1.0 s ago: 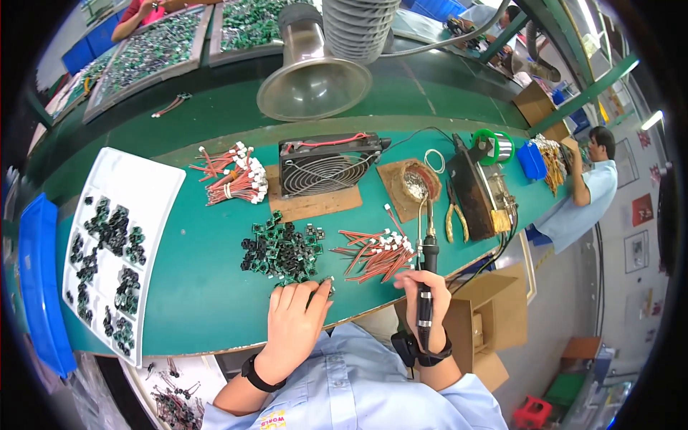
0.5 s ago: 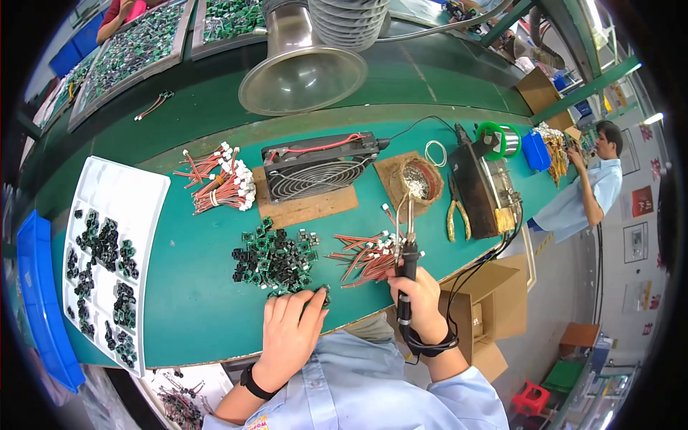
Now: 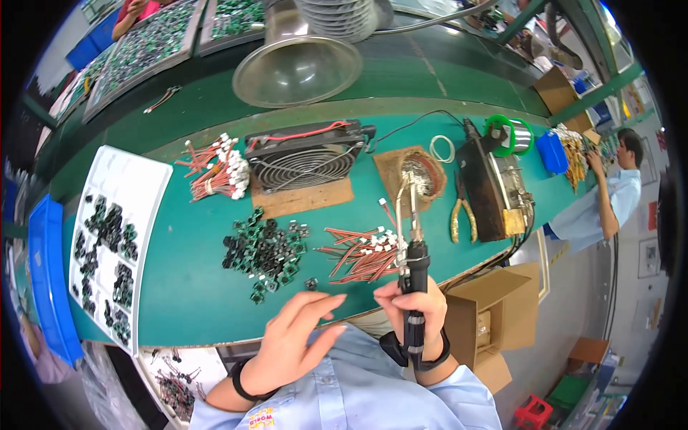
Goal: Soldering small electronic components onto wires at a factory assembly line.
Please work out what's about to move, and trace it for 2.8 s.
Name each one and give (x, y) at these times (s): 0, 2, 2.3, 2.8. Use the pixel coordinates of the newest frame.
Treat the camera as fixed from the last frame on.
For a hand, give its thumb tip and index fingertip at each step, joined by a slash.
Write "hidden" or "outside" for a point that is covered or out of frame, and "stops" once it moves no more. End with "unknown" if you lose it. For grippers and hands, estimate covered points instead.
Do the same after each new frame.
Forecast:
black soldering iron: (415, 274) (403, 274) (386, 275) (366, 284)
small green and black circuit board: (327, 315) (324, 316) (338, 327) (330, 335)
short red and black wire: hidden hidden (367, 323) (356, 335)
left hand: (331, 324)/(334, 303) (321, 321)/(316, 306) (335, 329)/(335, 314) (318, 334)/(327, 318)
right hand: (384, 294)/(399, 296) (373, 310)/(396, 289) (357, 329)/(378, 304) (342, 338)/(363, 313)

